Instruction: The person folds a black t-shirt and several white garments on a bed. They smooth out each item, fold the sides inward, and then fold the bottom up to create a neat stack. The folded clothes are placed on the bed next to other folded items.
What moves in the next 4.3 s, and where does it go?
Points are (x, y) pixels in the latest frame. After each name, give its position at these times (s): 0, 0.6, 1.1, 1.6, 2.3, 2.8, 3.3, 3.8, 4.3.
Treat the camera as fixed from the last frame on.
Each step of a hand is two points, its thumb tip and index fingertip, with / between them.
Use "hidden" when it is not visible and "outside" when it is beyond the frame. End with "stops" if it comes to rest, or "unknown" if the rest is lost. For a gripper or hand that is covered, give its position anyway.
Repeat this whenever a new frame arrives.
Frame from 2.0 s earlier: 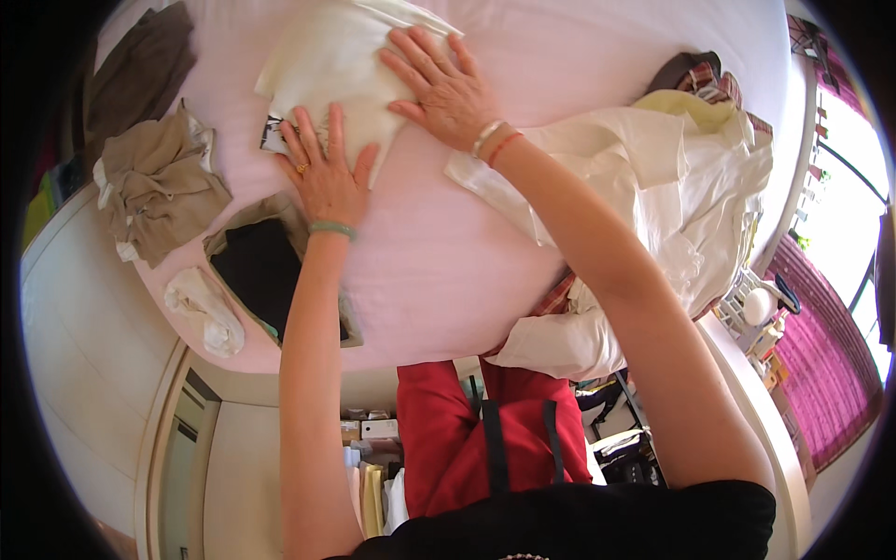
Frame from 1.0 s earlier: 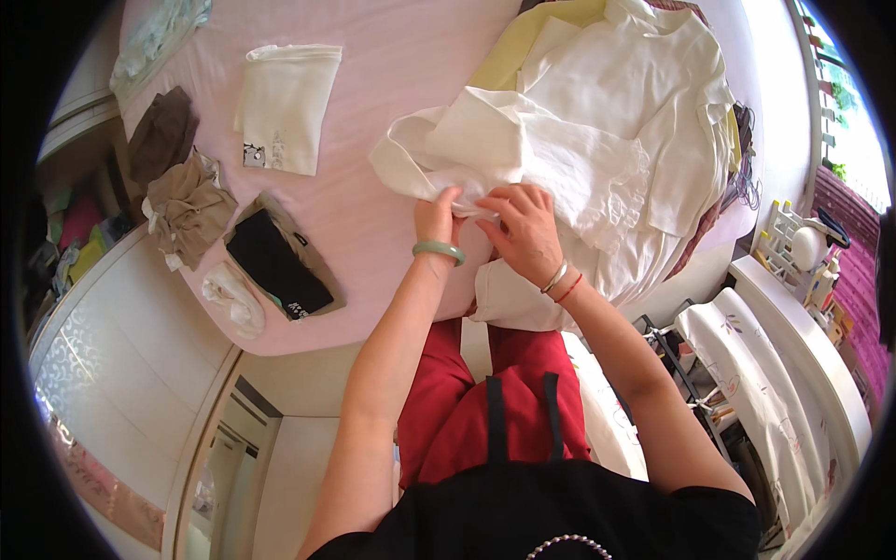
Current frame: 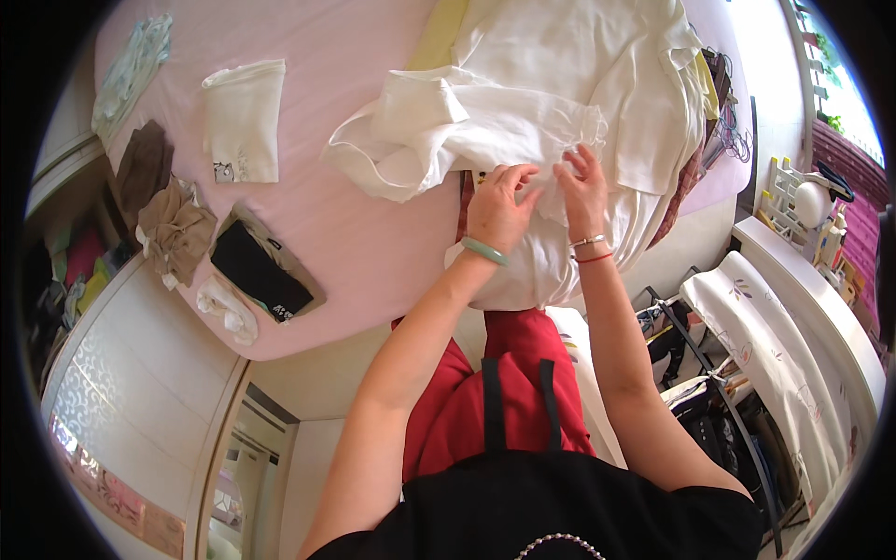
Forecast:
white top with frilled hem: (469, 129) (443, 127) (432, 171) (446, 176) (408, 217) (444, 158) (464, 157) (422, 166) (337, 187)
left hand: (537, 189)/(533, 172) (447, 169)/(449, 159) (498, 240)/(499, 202) (476, 259)/(471, 224) (294, 169)/(300, 172) (408, 223)/(400, 200) (408, 197)/(402, 175) (264, 223)/(275, 217) (261, 253)/(268, 208)
right hand: (555, 163)/(575, 145) (504, 169)/(495, 154) (474, 182)/(456, 162) (466, 154)/(447, 124) (464, 264)/(434, 216) (522, 130)/(433, 131) (539, 175)/(457, 150) (564, 172)/(541, 133) (517, 147)/(503, 67)

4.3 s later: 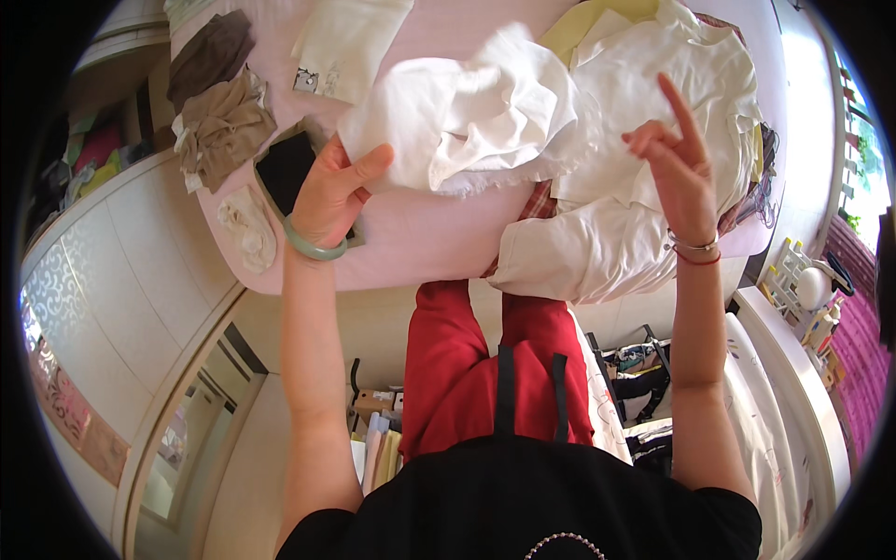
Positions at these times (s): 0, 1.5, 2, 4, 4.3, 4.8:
white top with frilled hem: (469, 119) (405, 165) (379, 157) hidden hidden hidden
left hand: (387, 143)/(396, 110) (302, 213)/(311, 182) (154, 282)/(131, 183) unknown
right hand: (645, 142)/(647, 81) (548, 91)/(547, 105) (762, 131)/(741, 14) unknown

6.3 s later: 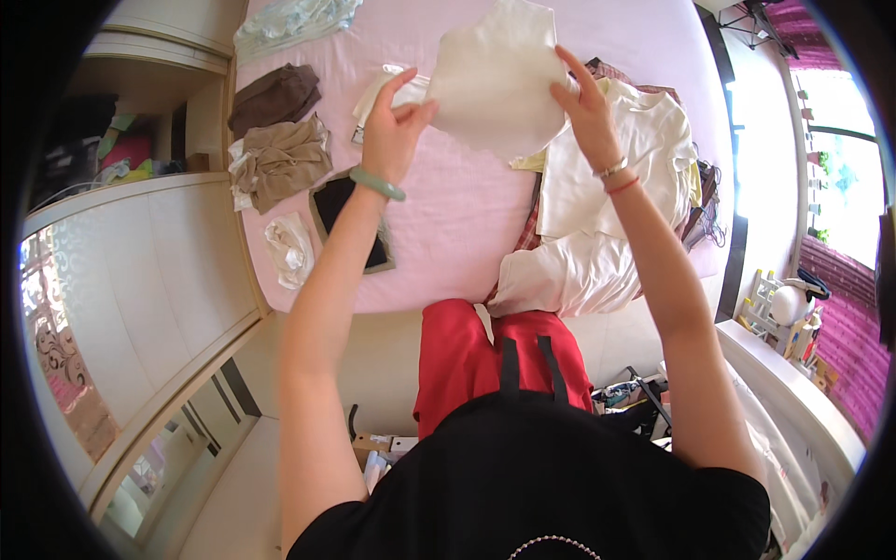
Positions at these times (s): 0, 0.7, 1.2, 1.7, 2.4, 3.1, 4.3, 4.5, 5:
white top with frilled hem: (497, 84) (474, 206) (474, 206) (480, 187) (486, 50) stops
cream short-sleeved blouse: (623, 161) (623, 161) (623, 161) (623, 161) (623, 161) (623, 161) (624, 169) (619, 178) (619, 187)
left hand: (438, 110)/(417, 80) (462, 222)/(445, 207) (449, 217)/(433, 210) (455, 172)/(449, 173) (477, 81)/(471, 58) (490, 93)/(483, 69) (587, 158)/(596, 148) (590, 187)/(601, 184) (580, 174)/(577, 167)
right hand: (550, 93)/(556, 55) (493, 214)/(517, 180) (504, 194)/(522, 181) (513, 164)/(514, 159) (499, 73)/(506, 50) (496, 76)/(503, 58) (608, 126)/(618, 116) (603, 149)/(603, 137) (614, 145)/(624, 134)

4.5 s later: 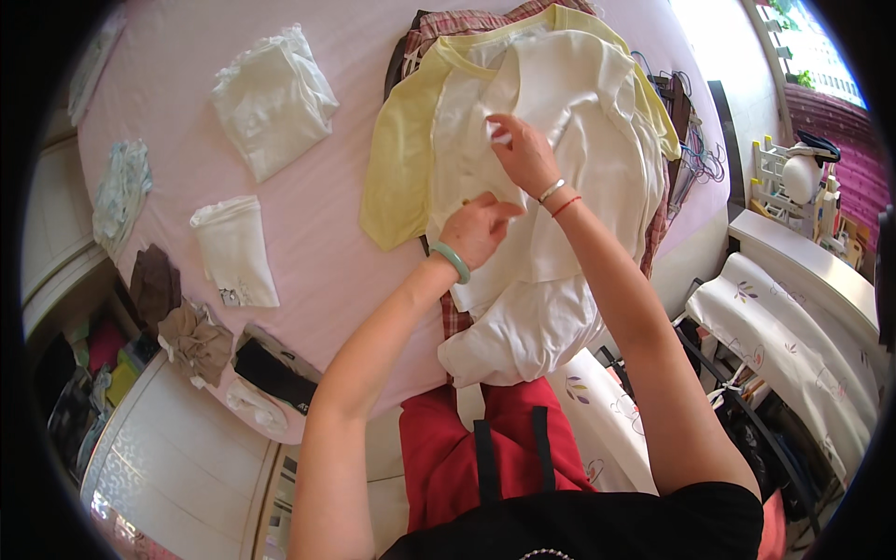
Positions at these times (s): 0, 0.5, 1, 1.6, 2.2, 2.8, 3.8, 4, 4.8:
cream short-sleeved blouse: (546, 161) (551, 174) (541, 167) (539, 162) (531, 186) (494, 231) hidden hidden hidden
left hand: (501, 218)/(515, 205) (480, 201)/(474, 188) (472, 193)/(454, 166) (488, 231)/(482, 216) (479, 245)/(466, 238) (423, 300)/(417, 298) unknown
right hand: (498, 144)/(490, 122) (513, 130)/(519, 103) (547, 221)/(546, 216) (517, 220)/(518, 216) (498, 138)/(488, 128) (500, 181)/(491, 167) unknown

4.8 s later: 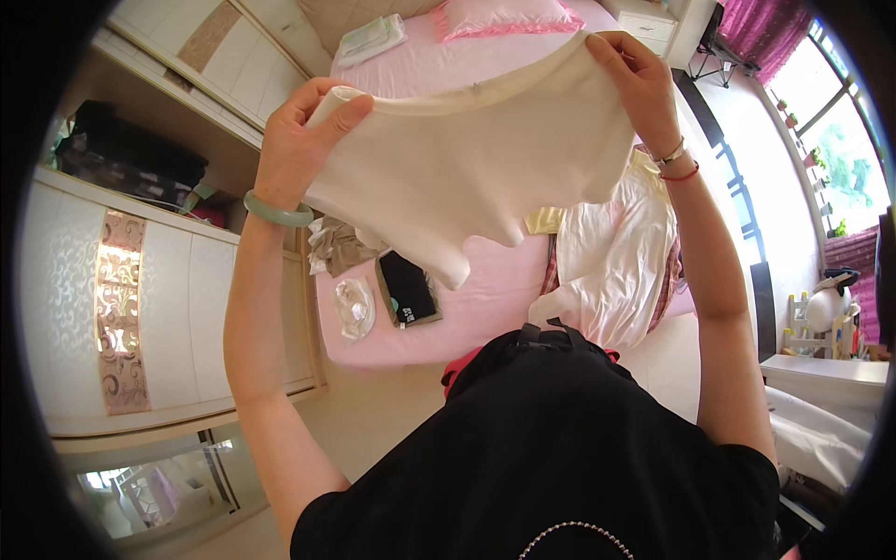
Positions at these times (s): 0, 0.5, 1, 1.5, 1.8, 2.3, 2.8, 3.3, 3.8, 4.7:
cream short-sleeved blouse: (476, 161) (448, 161) (469, 149) (439, 206) (453, 195) (460, 212) (413, 211) (413, 192) (471, 232) (504, 212)
left hand: (359, 100)/(357, 100) (301, 92)/(313, 94) (311, 110)/(325, 106) (278, 105)/(269, 82) (406, 63)/(410, 38) (294, 98)/(305, 78) (350, 76)/(371, 44) (379, 117)/(364, 85) (421, 148)/(437, 113) (471, 166)/(464, 147)
right hand: (596, 41)/(587, 44) (579, 58)/(578, 54) (606, 58)/(608, 54) (619, 238)/(641, 192) (488, 117)/(493, 81) (548, 303)/(570, 257) (453, 372)/(440, 341) (456, 261)/(459, 221) (480, 155)/(471, 120) (485, 154)/(493, 139)

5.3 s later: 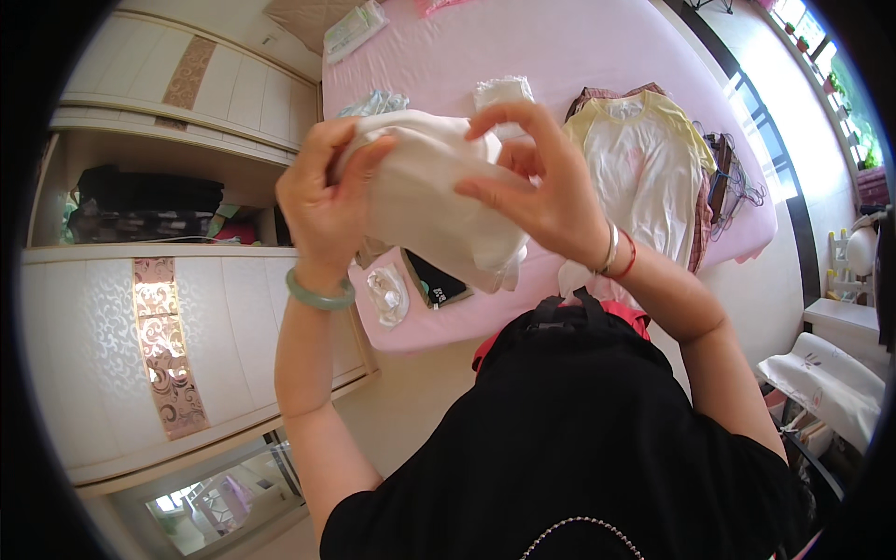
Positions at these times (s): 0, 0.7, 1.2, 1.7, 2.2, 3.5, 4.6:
cream short-sleeved blouse: (437, 196) (403, 198) (416, 207) (452, 181) (478, 152) (536, 225) (536, 229)
left hand: (390, 136)/(371, 127) (334, 167)/(317, 153) (322, 155)/(314, 148) (376, 168)/(368, 165) (391, 135)/(393, 136) (517, 306)/(521, 293) (562, 284)/(557, 265)
right hand: (469, 183)/(480, 127) (496, 153)/(495, 144) (506, 156)/(489, 140) (550, 108)/(544, 108) (533, 78)/(529, 82) (601, 262)/(589, 253) (583, 252)/(575, 246)

